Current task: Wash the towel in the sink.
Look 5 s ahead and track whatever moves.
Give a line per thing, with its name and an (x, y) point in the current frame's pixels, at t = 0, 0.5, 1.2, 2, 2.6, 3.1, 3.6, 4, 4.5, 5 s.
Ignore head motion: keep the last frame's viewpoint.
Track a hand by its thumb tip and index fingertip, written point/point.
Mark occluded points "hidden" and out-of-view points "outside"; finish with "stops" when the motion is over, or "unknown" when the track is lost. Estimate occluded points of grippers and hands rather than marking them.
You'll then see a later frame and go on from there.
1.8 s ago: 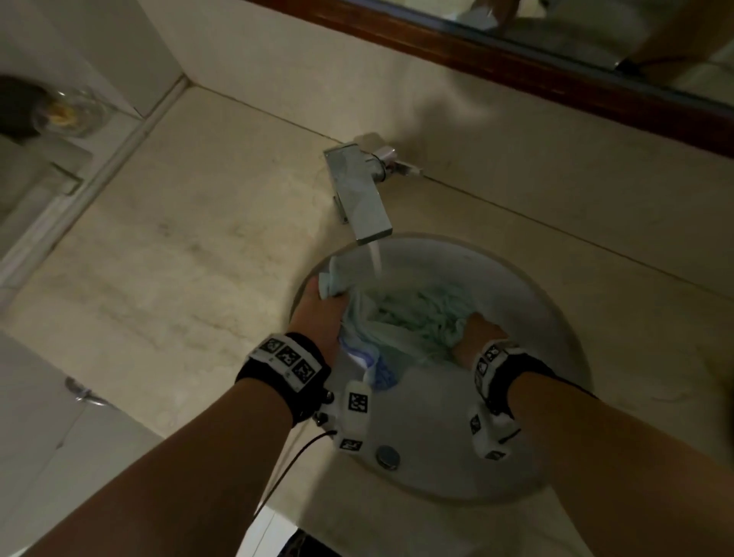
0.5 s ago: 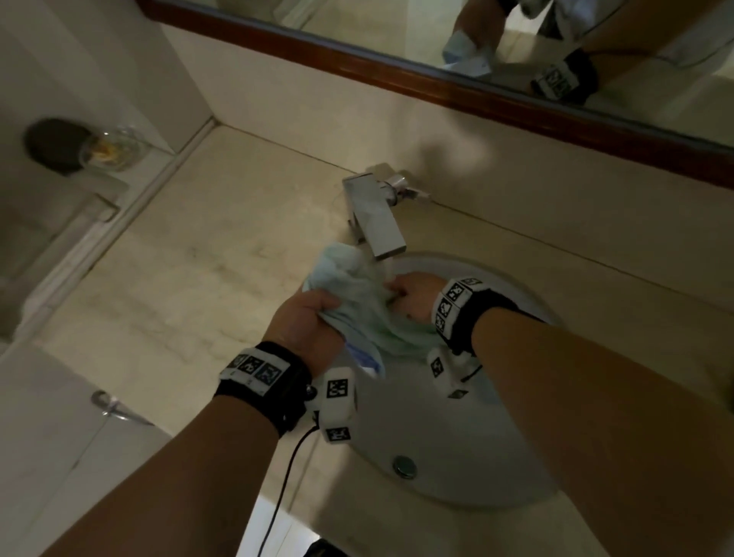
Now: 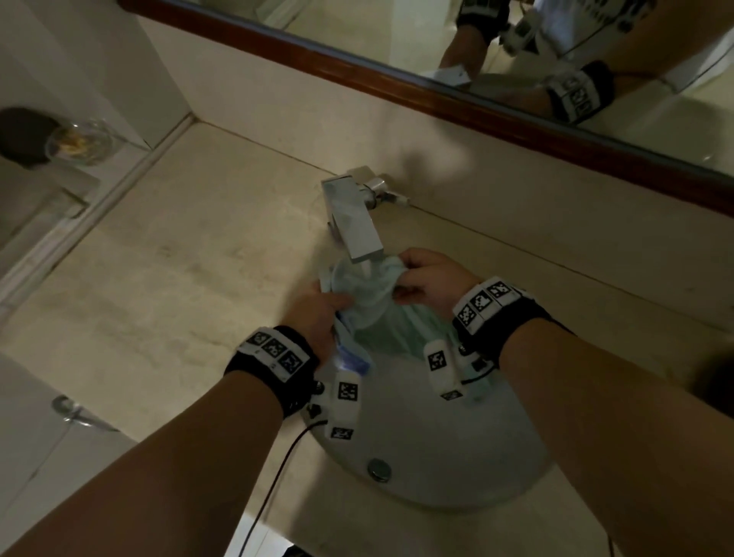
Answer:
light green towel: (376, 310) (369, 320) (373, 319) (377, 326) (350, 313) (372, 304) (378, 316) (382, 307) (372, 340) (353, 316)
left hand: (354, 298)/(358, 279) (351, 295)/(347, 290) (361, 286)/(367, 282) (388, 301)/(370, 280) (330, 283)/(344, 283) (343, 261)/(348, 267) (345, 288)/(348, 295) (341, 268)/(347, 262) (337, 331)/(337, 333) (318, 319)/(334, 321)
right hand: (395, 284)/(389, 275) (387, 265)/(384, 266) (401, 300)/(374, 276) (374, 294)/(370, 283) (377, 293)/(373, 284) (413, 264)/(421, 262) (423, 289)/(427, 284) (442, 274)/(453, 259) (403, 371)/(397, 353) (378, 271)/(365, 270)

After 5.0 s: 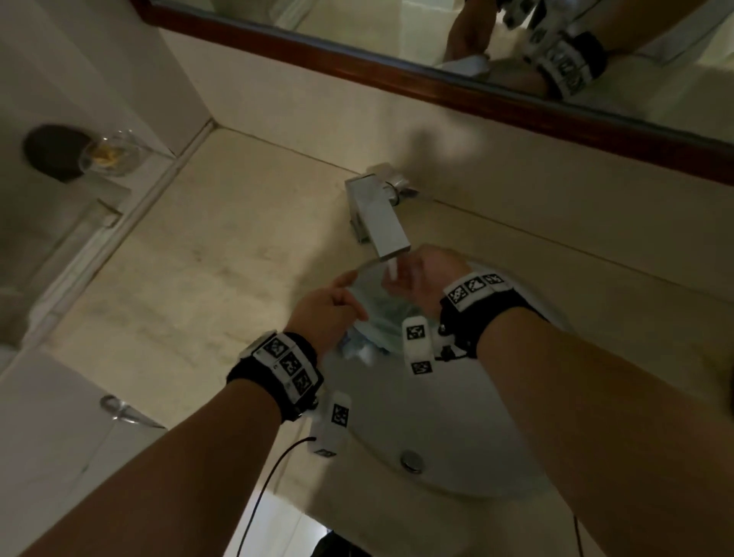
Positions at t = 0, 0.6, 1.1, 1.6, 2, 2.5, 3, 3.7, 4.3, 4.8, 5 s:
light green towel: (381, 312) (409, 309) (402, 299) (412, 303) (390, 308) (390, 327) (421, 340) (433, 340) (431, 332) (424, 320) (424, 320)
left hand: (347, 317)/(364, 319) (380, 298)/(387, 277) (351, 280)/(359, 268) (388, 286)/(371, 266) (360, 291)/(344, 269) (351, 300)/(345, 282) (418, 329)/(407, 315) (424, 336)/(394, 320) (436, 335)/(428, 339) (427, 335)/(420, 325) (430, 330)/(424, 320)
right hand: (404, 267)/(390, 267) (415, 298)/(410, 277) (415, 271)/(417, 272) (432, 276)/(440, 279) (426, 259)/(439, 265) (432, 284)/(451, 296) (431, 363)/(429, 317) (450, 328)/(445, 303) (437, 335)/(441, 305) (430, 334)/(432, 318) (431, 335)/(431, 322)

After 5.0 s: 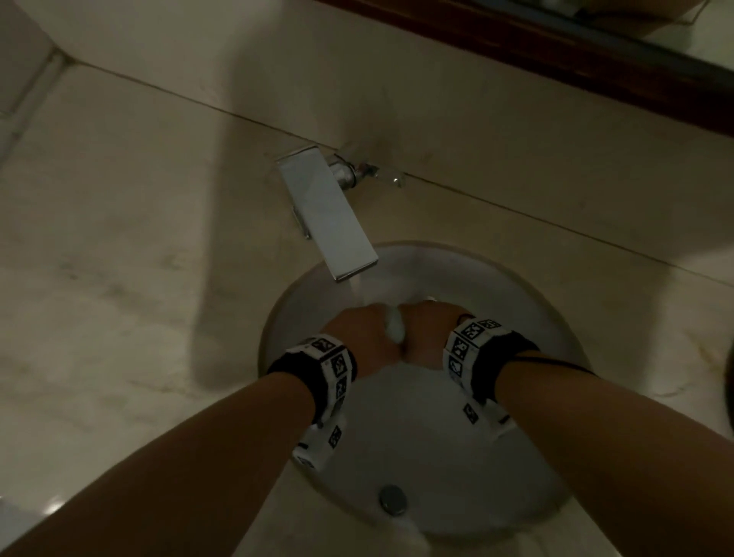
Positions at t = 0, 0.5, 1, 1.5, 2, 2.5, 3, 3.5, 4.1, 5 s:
light green towel: (395, 325) (363, 308) (347, 306) (373, 315) (402, 328) (370, 332) (362, 337) (357, 318) (365, 333) (384, 335)
left hand: (404, 341)/(395, 324) (359, 354)/(349, 310) (364, 320)/(337, 299) (345, 304)/(361, 315) (383, 310)/(392, 319) (356, 310)/(363, 313) (370, 321)/(368, 315) (365, 327)/(337, 300) (367, 294)/(379, 312) (380, 316)/(350, 303)
right hand: (404, 342)/(402, 324) (385, 289)/(395, 283) (363, 277)/(358, 296) (371, 307)/(368, 291) (440, 364)/(404, 328) (364, 282)/(365, 291) (352, 297)/(355, 300) (331, 289)/(339, 282) (390, 302)/(385, 286) (401, 310)/(401, 296)

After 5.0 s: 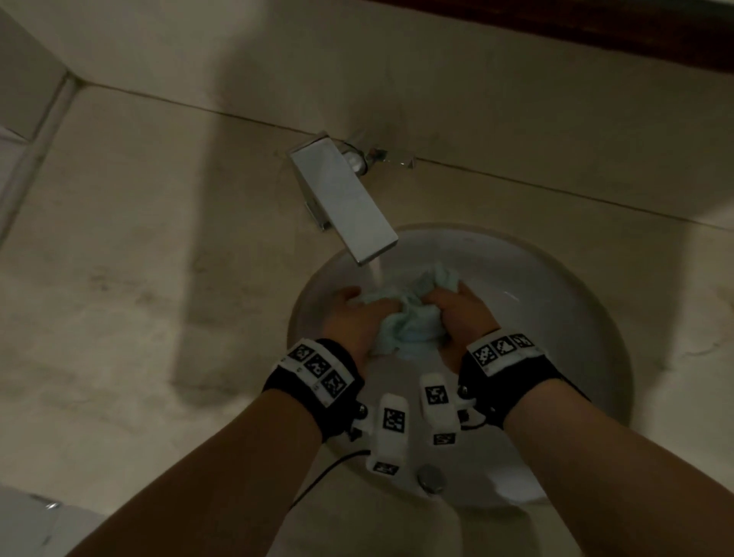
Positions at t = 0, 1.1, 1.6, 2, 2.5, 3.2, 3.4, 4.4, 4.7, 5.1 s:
light green towel: (407, 319) (415, 328) (413, 326) (410, 319) (406, 305) (369, 327) (373, 334) (391, 312) (378, 324) (385, 328)
left hand: (401, 300)/(370, 291) (398, 274)/(401, 297) (422, 362)/(411, 322) (420, 355)/(412, 362) (411, 339)/(396, 343) (371, 281)/(382, 272) (368, 281)/(376, 282) (384, 350)/(394, 306) (364, 361)/(362, 308) (356, 306)/(354, 284)
right hand: (421, 293)/(419, 280) (419, 291)/(411, 300) (415, 291)/(409, 280) (398, 271)/(393, 276) (416, 242)/(415, 259) (358, 296)/(382, 285) (385, 289)/(406, 305) (389, 362)/(396, 316) (399, 336)/(411, 322) (408, 306)/(424, 292)

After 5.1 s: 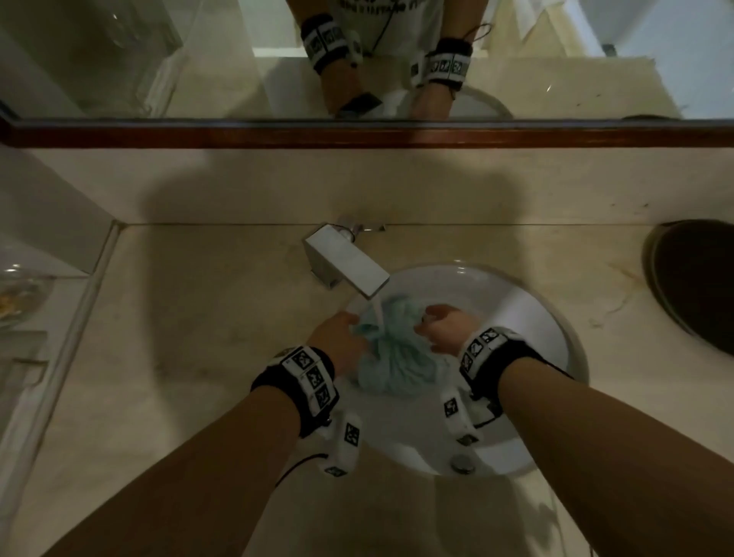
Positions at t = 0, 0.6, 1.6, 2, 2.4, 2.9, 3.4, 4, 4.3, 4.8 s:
light green towel: (393, 348) (393, 338) (389, 342) (398, 361) (393, 345) (397, 347) (398, 351) (400, 337) (407, 334) (399, 340)
left hand: (369, 334)/(362, 321) (380, 338)/(382, 355) (378, 351)/(374, 367) (382, 349)/(383, 364) (380, 337)/(397, 348) (381, 351)/(394, 351) (374, 348)/(388, 349) (370, 314)/(387, 325) (380, 307)/(386, 303) (370, 334)/(370, 343)
right hand: (406, 326)/(414, 316) (406, 356)/(401, 330) (397, 357)/(391, 352) (395, 359)/(394, 350) (397, 314)/(389, 315) (388, 318)/(385, 321) (398, 315)/(391, 315) (415, 292)/(410, 298) (410, 249)/(402, 246) (383, 237)/(380, 221)

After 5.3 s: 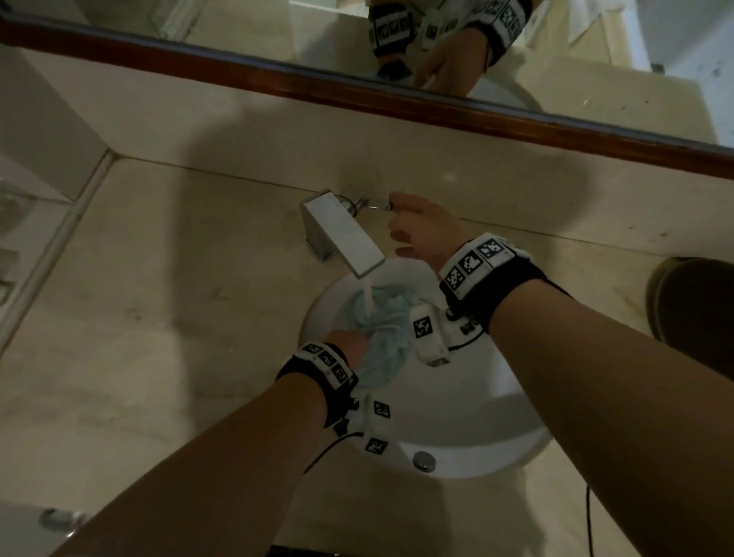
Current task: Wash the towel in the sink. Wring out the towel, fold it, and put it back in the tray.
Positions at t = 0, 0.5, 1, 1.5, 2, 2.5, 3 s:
light green towel: (382, 331) (385, 334) (382, 332) (387, 349) (377, 347) (393, 315) (382, 313)
left hand: (361, 359)/(347, 348) (366, 368)/(367, 367) (352, 331)/(348, 333) (356, 311)/(368, 315) (373, 346)/(367, 349) (361, 335)/(353, 335) (360, 306)/(354, 298)
right hand: (389, 222)/(386, 198) (397, 224)/(389, 205) (396, 312)/(390, 288) (392, 333)/(391, 323) (392, 342)/(388, 323) (434, 278)/(439, 293) (389, 210)/(381, 198)

